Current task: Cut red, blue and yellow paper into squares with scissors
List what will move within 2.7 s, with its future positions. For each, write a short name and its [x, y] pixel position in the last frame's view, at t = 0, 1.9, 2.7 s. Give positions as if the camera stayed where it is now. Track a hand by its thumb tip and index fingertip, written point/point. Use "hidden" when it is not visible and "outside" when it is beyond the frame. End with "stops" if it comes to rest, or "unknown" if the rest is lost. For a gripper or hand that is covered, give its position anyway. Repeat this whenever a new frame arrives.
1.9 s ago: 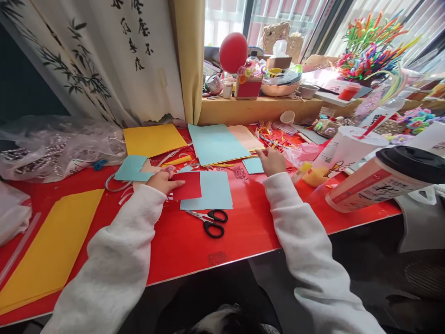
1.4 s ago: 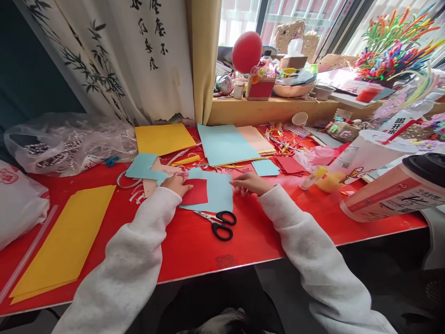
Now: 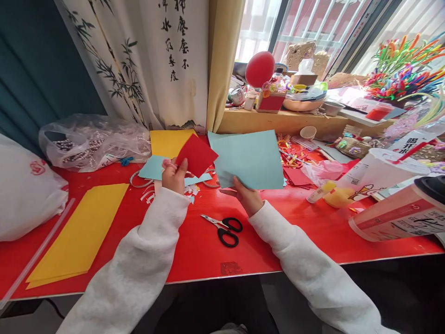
red paper square: [197, 155] [220, 185] [245, 158]
large light blue paper sheet: [247, 161] [234, 195] [228, 166]
left hand: [193, 159]/[190, 159] [218, 179]/[212, 180] [201, 160]/[199, 159]
right hand: [232, 177]/[226, 171] [238, 176]/[240, 164] [254, 161]/[245, 160]

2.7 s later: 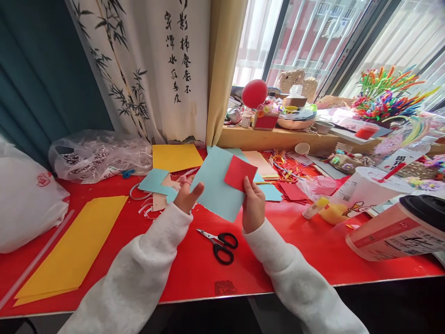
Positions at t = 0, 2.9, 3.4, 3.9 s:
red paper square: [241, 174] [213, 191] stops
large light blue paper sheet: [222, 183] [229, 176] stops
left hand: [199, 176]/[198, 174] [211, 190]/[209, 188] [214, 193]/[211, 190] [215, 195]/[211, 190]
right hand: [248, 177]/[241, 176] [217, 201]/[219, 201] [218, 196]/[217, 193] [220, 195]/[220, 193]

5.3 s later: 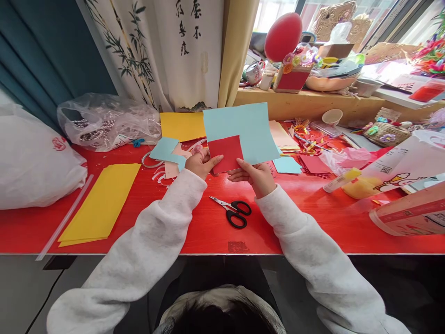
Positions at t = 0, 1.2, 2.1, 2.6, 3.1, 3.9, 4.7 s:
red paper square: [226, 154] [221, 152] [215, 146] [224, 153] [226, 158] [234, 167] [235, 170]
large light blue paper sheet: [241, 135] [238, 129] [227, 120] [240, 124] [242, 130] [251, 142] [252, 146]
black-handled scissors: [232, 210] [232, 210] [254, 230] [275, 213] [268, 216] [260, 208] [263, 207]
left hand: [225, 155]/[220, 153] [233, 158]/[226, 165] [227, 152]/[219, 164] [234, 161]/[229, 174] [237, 167]/[231, 182] [242, 176]/[236, 193] [245, 179]/[236, 195]
right hand: [237, 158]/[234, 171] [236, 166]/[232, 171] [258, 239]/[252, 225] [268, 226]/[265, 197] [276, 246]/[246, 202] [257, 218]/[242, 202] [254, 212]/[245, 205]

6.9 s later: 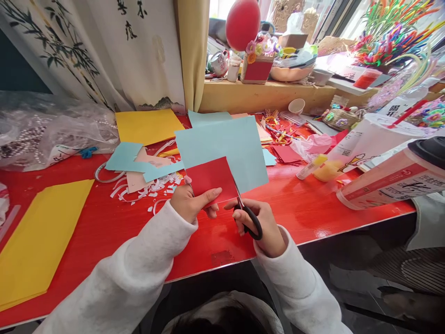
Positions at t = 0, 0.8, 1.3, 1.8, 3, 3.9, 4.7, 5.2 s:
red paper square: [211, 182] [214, 185] [215, 186] [218, 187] [219, 190] [221, 191] [200, 200] [193, 204]
large light blue paper sheet: [224, 154] [224, 158] [227, 160] [231, 161] [238, 163] [240, 165] [228, 197] [218, 206]
black-handled scissors: [243, 209] [244, 207] [244, 207] [246, 207] [246, 203] [248, 203] [325, 257] [209, 169]
left hand: [225, 189]/[217, 211] [225, 191]/[217, 212] [227, 194]/[218, 212] [228, 195]/[219, 214] [229, 198]/[221, 216] [232, 200]/[221, 217] [201, 213]/[187, 213] [195, 216]/[180, 216]
right hand: [228, 210]/[228, 210] [229, 208]/[234, 213] [229, 212]/[232, 194] [229, 212]/[244, 203] [230, 204]/[248, 224] [231, 202]/[247, 224] [313, 291]/[271, 236] [198, 191]/[196, 175]

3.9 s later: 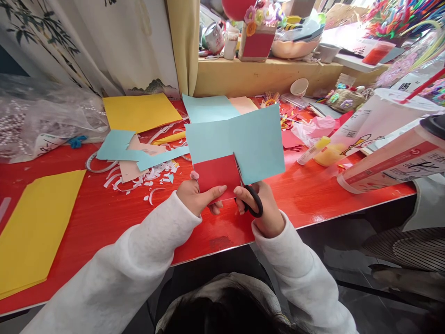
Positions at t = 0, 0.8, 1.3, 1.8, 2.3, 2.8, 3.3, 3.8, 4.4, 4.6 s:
red paper square: [218, 177] [196, 187] [188, 191] [187, 150] [185, 150] [189, 153] [191, 156] [195, 162] [197, 169] [197, 171]
large light blue paper sheet: [237, 148] [224, 183] [214, 192] [205, 176] [210, 172] [214, 175] [216, 176] [218, 180] [217, 190] [216, 193]
black-handled scissors: [245, 188] [326, 239] [204, 154] [226, 123] [240, 137] [239, 133] [239, 135] [245, 125] [218, 129] [219, 131]
left hand: [229, 186]/[219, 203] [197, 200]/[183, 200] [191, 203]/[175, 203] [190, 158]/[188, 148] [187, 157]/[185, 150] [189, 166]/[181, 164] [191, 171]/[189, 159] [195, 175]/[194, 164] [192, 163]/[195, 161] [193, 163]/[194, 161]
right hand: [228, 188]/[245, 209] [313, 272]/[270, 220] [193, 177]/[191, 160] [202, 139]/[209, 128] [218, 141]/[218, 136] [220, 144]/[221, 135] [221, 146]/[221, 136] [222, 141]/[225, 120] [205, 150]/[206, 135] [204, 154]/[203, 137]

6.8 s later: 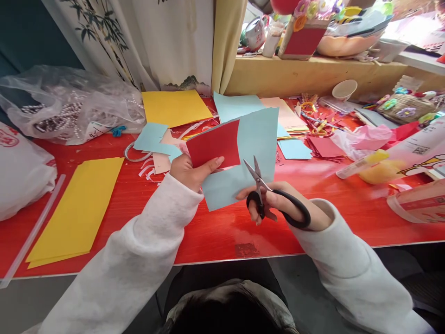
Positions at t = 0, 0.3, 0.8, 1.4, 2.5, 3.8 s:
large light blue paper sheet: [248, 158] [245, 156] [253, 155] [256, 151] [253, 152] [253, 154]
black-handled scissors: [264, 192] [257, 193] [254, 193] [253, 189] stops
left hand: [229, 158]/[219, 149] [226, 157]/[217, 148] [230, 160]/[221, 153] [232, 160]/[227, 163] stops
right hand: [263, 197]/[240, 204] [253, 195]/[241, 213] [249, 193]/[250, 213] [243, 193]/[238, 199] [240, 190]/[243, 201] [236, 189]/[244, 199]

